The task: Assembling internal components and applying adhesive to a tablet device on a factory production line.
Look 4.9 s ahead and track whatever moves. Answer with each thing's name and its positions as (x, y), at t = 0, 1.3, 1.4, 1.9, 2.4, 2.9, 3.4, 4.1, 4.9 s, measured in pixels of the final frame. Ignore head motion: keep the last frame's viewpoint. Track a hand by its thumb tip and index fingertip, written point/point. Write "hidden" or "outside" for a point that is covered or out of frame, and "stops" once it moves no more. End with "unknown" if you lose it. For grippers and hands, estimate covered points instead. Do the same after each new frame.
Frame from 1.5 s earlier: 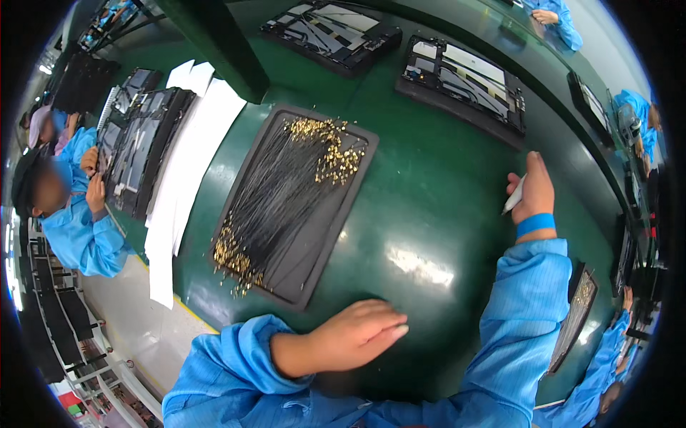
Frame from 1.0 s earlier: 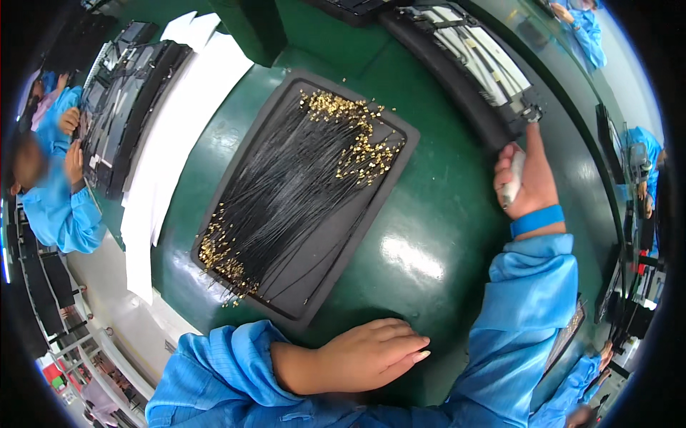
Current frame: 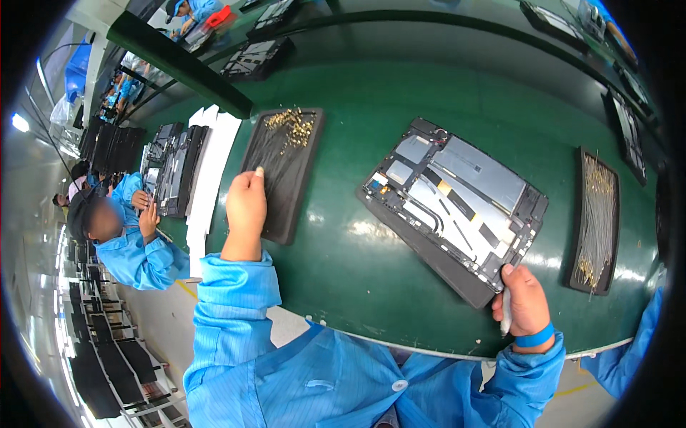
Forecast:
open tablet chassis on foam pad: (454, 205) (462, 218) stops
white tape-wrapped pointed tool: (505, 312) hidden hidden (449, 328) (465, 257) (460, 248) (456, 240) (458, 247) (461, 244)
thin black antenna cable: hidden (351, 248) (360, 254) (348, 264) (348, 252) (350, 251) (368, 249) (368, 236) (396, 269)
left hand: (260, 171)/(257, 178) (332, 256)/(332, 247) (335, 260)/(336, 252) (416, 290)/(425, 279) (414, 264)/(421, 254) (413, 266)/(422, 253) (385, 261)/(384, 259) (363, 227)/(366, 232) (397, 289)/(394, 279)
right hand: (507, 267)/(497, 276) (418, 260)/(419, 236) (420, 260)/(418, 243) (444, 284)/(432, 289) (496, 242)/(489, 223) (437, 249)/(436, 246) (482, 209)/(468, 205) (488, 209)/(467, 206) (492, 206)/(471, 202)

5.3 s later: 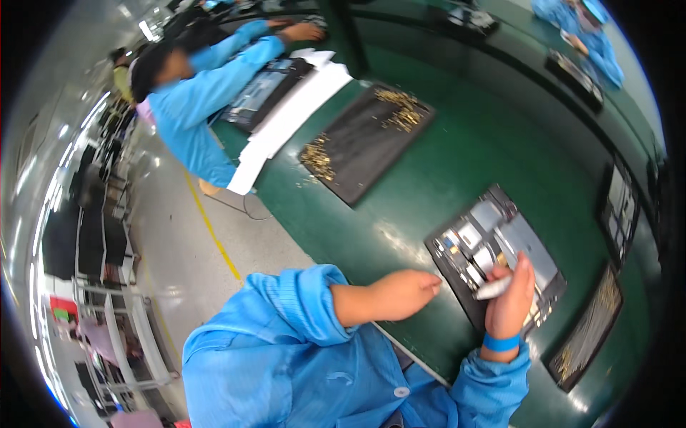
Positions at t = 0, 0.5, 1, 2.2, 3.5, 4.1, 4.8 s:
white tape-wrapped pointed tool: (493, 289) (488, 289) (487, 283) hidden (551, 408) (469, 371) (516, 330)
thin black antenna cable: (436, 285) (442, 298) (440, 298) (508, 240) stops
thin gray antenna cable: hidden hidden hidden (545, 388) hidden (426, 303) (445, 286)
left hand: (438, 292)/(438, 284) (445, 288)/(447, 285) (442, 283)/(439, 289) (426, 252)/(423, 267) (451, 296)/(449, 289) (459, 337)/(472, 331) (477, 315)/(485, 309)
right hand: (525, 262)/(515, 251) (509, 257)/(505, 247) (482, 254)/(483, 246) (556, 389)/(554, 391) (572, 392)/(577, 390) (480, 343)/(471, 341) (533, 338)/(540, 324)

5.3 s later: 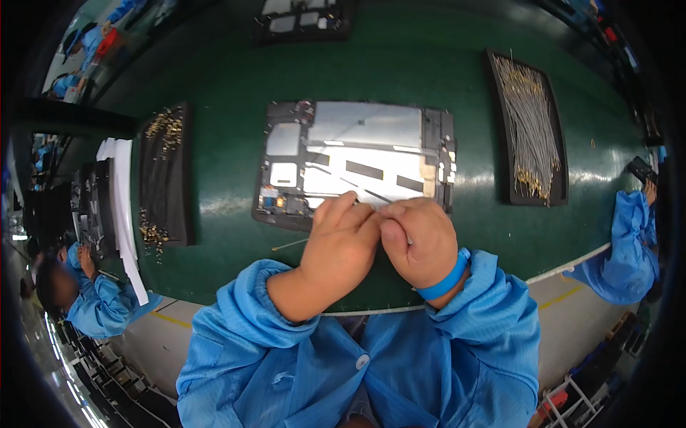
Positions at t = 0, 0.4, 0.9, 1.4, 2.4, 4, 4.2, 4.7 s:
open tablet chassis on foam pad: (356, 160) (356, 160) (350, 160) (325, 168) (301, 19) stops
white tape-wrapped pointed tool: (426, 216) (423, 217) (441, 246) (455, 271) (437, 133) hidden (315, 264) (335, 282)
left hand: (372, 236)/(381, 217) (320, 197)/(327, 186) (272, 181)/(267, 173) (258, 171)/(254, 171) (227, 84)/(234, 90) (162, 170)/(159, 176) (149, 169)/(149, 176) (204, 158)/(201, 160)
right hand: (379, 227)/(388, 217) (440, 196)/(449, 174) (459, 207)/(462, 205) (449, 218)/(437, 227) (428, 73)/(429, 81) (283, 280)/(278, 254) (291, 270)/(291, 250) (298, 241)/(297, 234)

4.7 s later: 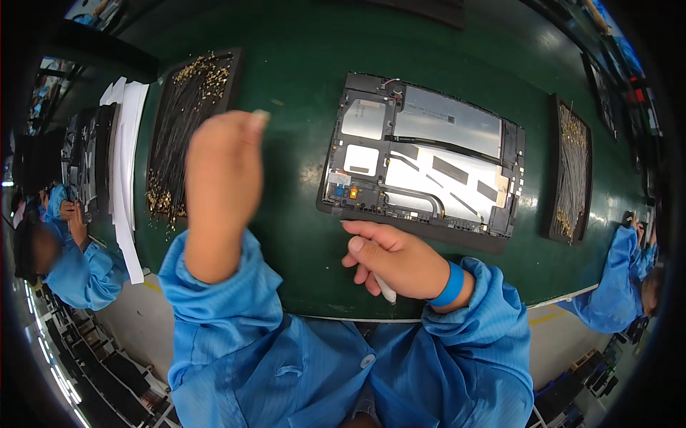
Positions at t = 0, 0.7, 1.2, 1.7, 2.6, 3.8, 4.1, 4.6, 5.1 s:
white tape-wrapped pointed tool: (385, 288) (426, 267) (457, 231) (436, 215) hidden (427, 196) (422, 195) hidden hidden
thin black antenna cable: hidden (282, 196) (296, 195) (294, 196) (291, 197) (367, 261) (365, 258) (437, 163) (437, 163)
left hand: (257, 126)/(249, 127) (372, 227)/(389, 210) (377, 218)/(387, 206) unknown
right hand: (355, 242)/(342, 230) (412, 216)/(396, 222) (501, 191)/(482, 170) (465, 217)/(472, 182) (381, 212)/(392, 199) (468, 153)/(445, 131) (399, 165)/(390, 149) (497, 167)/(488, 161) (560, 242)/(563, 239)

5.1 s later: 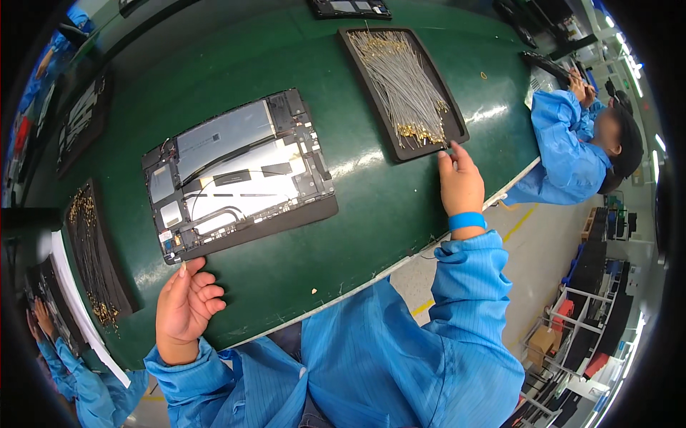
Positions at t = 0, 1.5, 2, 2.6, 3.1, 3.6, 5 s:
open tablet chassis on foam pad: (238, 175) (238, 175) (238, 175) (238, 175) (238, 175) (230, 179) (50, 159)
open tablet chassis: (350, 7) (350, 7) (350, 7) (350, 7) (350, 7) (350, 7) (207, 20)
white tape-wrapped pointed tool: hidden (313, 194) (300, 196) (296, 195) (293, 200) (378, 226) (247, 55)
left hand: (180, 269)/(201, 261) (267, 222)/(266, 214) (270, 224)/(267, 214) (271, 221)/(268, 213) (265, 224)/(264, 213) (164, 228)/(172, 226) (149, 220)/(146, 219)
right hand: (446, 154)/(452, 148) (336, 163)/(332, 140) (318, 180)/(322, 153) (316, 175)/(317, 154) (264, 194)/(269, 179) (350, 175)/(352, 176) (242, 22)/(237, 39)

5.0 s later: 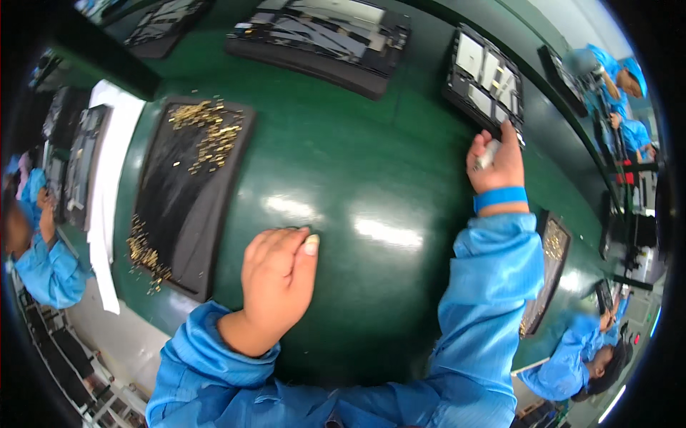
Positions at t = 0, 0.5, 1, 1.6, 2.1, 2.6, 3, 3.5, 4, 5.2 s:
open tablet chassis: (486, 81) (399, 252) (393, 347) stops
white tape-wrapped pointed tool: (487, 155) (345, 357) (344, 367) (344, 378) (364, 377) (373, 392) (398, 364) (382, 357) (379, 358) (387, 336)
thin black antenna cable: hidden hidden hidden hidden (333, 323) (255, 359) (256, 342) (255, 340) hidden (279, 289)
left hand: (310, 242)/(304, 234) (338, 263)/(355, 239) (242, 204)/(228, 182) (172, 194)/(171, 190) (283, 325)/(302, 319) (335, 364)/(348, 361) (334, 342)/(344, 339) (333, 342)/(342, 337) unknown
right hand: (508, 125)/(492, 133) (348, 323)/(325, 316) (293, 374)/(286, 357) (294, 370)/(286, 356) (348, 355)/(337, 317) (365, 363)/(352, 364) (432, 344)/(422, 318) (402, 362)/(412, 335) (391, 361)/(397, 339) (421, 328)/(414, 298)

